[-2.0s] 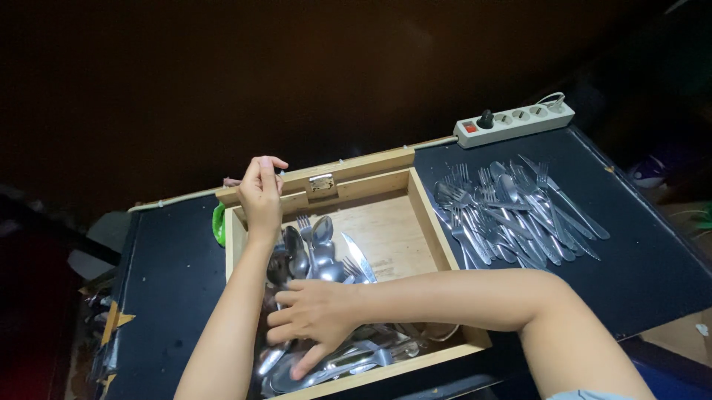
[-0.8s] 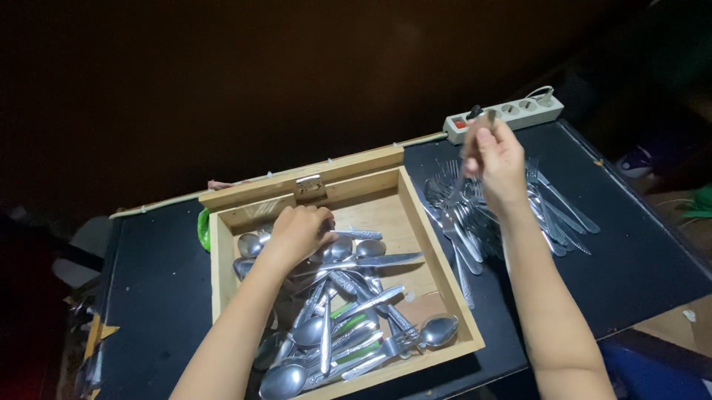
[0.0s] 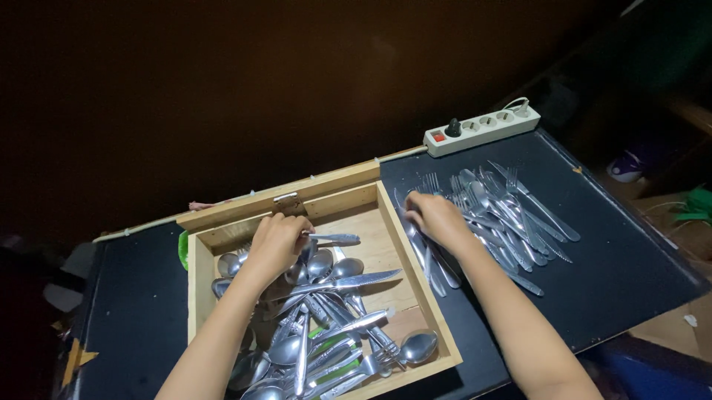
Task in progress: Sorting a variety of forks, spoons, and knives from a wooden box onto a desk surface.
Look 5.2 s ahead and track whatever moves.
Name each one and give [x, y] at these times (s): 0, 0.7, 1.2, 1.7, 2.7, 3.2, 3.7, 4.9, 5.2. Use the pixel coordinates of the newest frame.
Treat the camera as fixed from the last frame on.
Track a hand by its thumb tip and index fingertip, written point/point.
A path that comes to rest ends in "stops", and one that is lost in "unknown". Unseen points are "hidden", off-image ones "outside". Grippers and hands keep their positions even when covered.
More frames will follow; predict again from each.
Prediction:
metal fork: [322, 238] [342, 229] [356, 237] [417, 215] hidden hidden hidden hidden hidden
metal spoon: [311, 280] [315, 266] [318, 279] [309, 262] [338, 241] [376, 237] [496, 198] hidden hidden
steel table knife: [345, 283] [345, 283] [345, 283] [345, 283] [345, 283] [345, 283] hidden [325, 237] [483, 155]
left hand: [304, 241]/[308, 231] [327, 232]/[327, 225] [332, 249]/[341, 238] [317, 223]/[318, 216] [288, 206]/[298, 200] [342, 234]/[337, 218] [357, 296]/[359, 276] [288, 215]/[289, 204] [341, 237]/[347, 222]
right hand: [406, 215]/[409, 207] [370, 240]/[363, 226] [373, 240]/[363, 232] [415, 219]/[403, 219] [375, 233]/[363, 224] [380, 237]/[369, 240] [497, 198]/[496, 192] [358, 267]/[335, 274] [498, 171]/[497, 162]

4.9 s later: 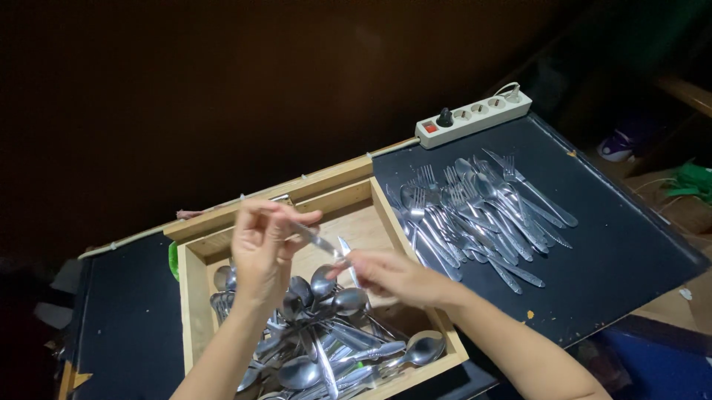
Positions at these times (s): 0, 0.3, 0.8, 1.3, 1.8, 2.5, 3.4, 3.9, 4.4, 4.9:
steel table knife: [317, 241] [476, 146] [546, 172] [519, 190] [531, 207] [531, 207] hidden hidden hidden hidden
metal spoon: [330, 311] [330, 311] [330, 311] [330, 311] [330, 311] [330, 299] [475, 188] [461, 199] hidden hidden
metal fork: hidden hidden hidden hidden hidden hidden [370, 323] [370, 323] [368, 306] [384, 284]
metal tablespoon: hidden hidden hidden hidden hidden hidden hidden hidden [312, 305] [321, 292]
left hand: [278, 218]/[279, 207] [335, 237]/[341, 221] [342, 260]/[339, 245] [330, 273]/[344, 233] [341, 267]/[346, 262] [343, 278]/[336, 279] [343, 283]/[333, 253] [330, 312]/[331, 286] [329, 267]/[330, 266] [343, 250]/[346, 234]
right hand: [354, 267]/[331, 275] [491, 161]/[490, 153] [556, 180]/[553, 174] [523, 189]/[522, 182] [408, 195]/[403, 194] [345, 318]/[356, 284] [476, 147]/[463, 159] [445, 171]/[447, 153] [368, 243]/[361, 232] [357, 267]/[366, 276]

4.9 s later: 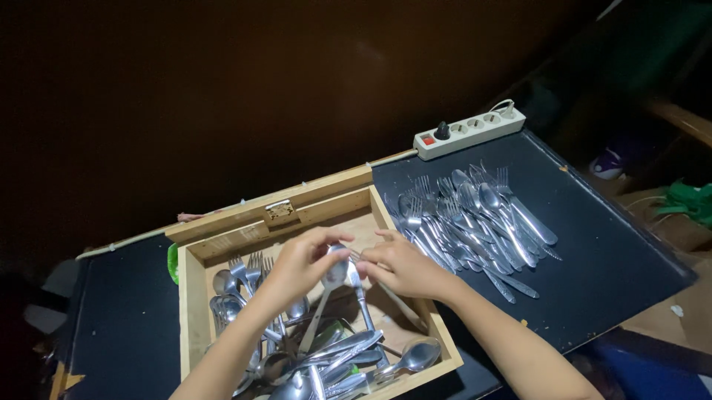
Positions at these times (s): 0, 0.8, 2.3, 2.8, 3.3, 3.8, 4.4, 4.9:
metal fork: [386, 289] [502, 186] hidden hidden hidden hidden hidden hidden
metal tablespoon: [324, 296] [291, 286] [526, 191] [516, 198] hidden hidden hidden hidden
metal fork: hidden hidden hidden hidden [361, 385] [358, 350] [351, 276] [494, 172]
left hand: [346, 255]/[350, 239] [282, 200]/[301, 211] [382, 314]/[384, 305] [399, 366]/[395, 354] [383, 390]/[398, 356] [389, 302]/[384, 308] [348, 245]/[348, 247] [325, 225]/[342, 231]
right hand: [360, 271]/[368, 281] [494, 176]/[502, 160] [538, 198]/[530, 188] [521, 194]/[526, 185] [510, 184]/[512, 175] [491, 167]/[486, 160] [346, 284]/[346, 279] [495, 161]/[486, 176]

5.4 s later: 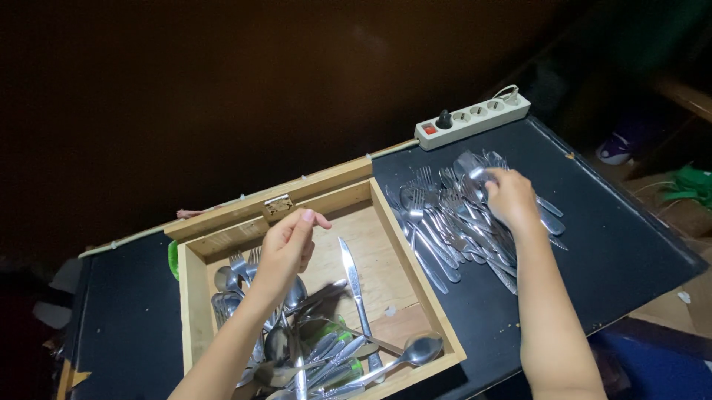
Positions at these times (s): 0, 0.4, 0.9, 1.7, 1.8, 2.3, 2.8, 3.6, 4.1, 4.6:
metal spoon: hidden hidden [351, 288] [516, 183] stops
pointed steak knife: [357, 294] [357, 294] [357, 294] [357, 294] [357, 294] [357, 294] [342, 308] [343, 252] [553, 173] [530, 195]
left hand: [308, 214]/[326, 229] [223, 269]/[249, 278] unknown
right hand: [490, 180]/[491, 167] [467, 176]/[470, 161] [351, 271]/[336, 283] [525, 179]/[512, 173] [521, 185]/[507, 181] [452, 173]/[440, 165] [347, 289]/[365, 269] [373, 218]/[374, 218] [548, 156]/[551, 155] [517, 170]/[524, 165]

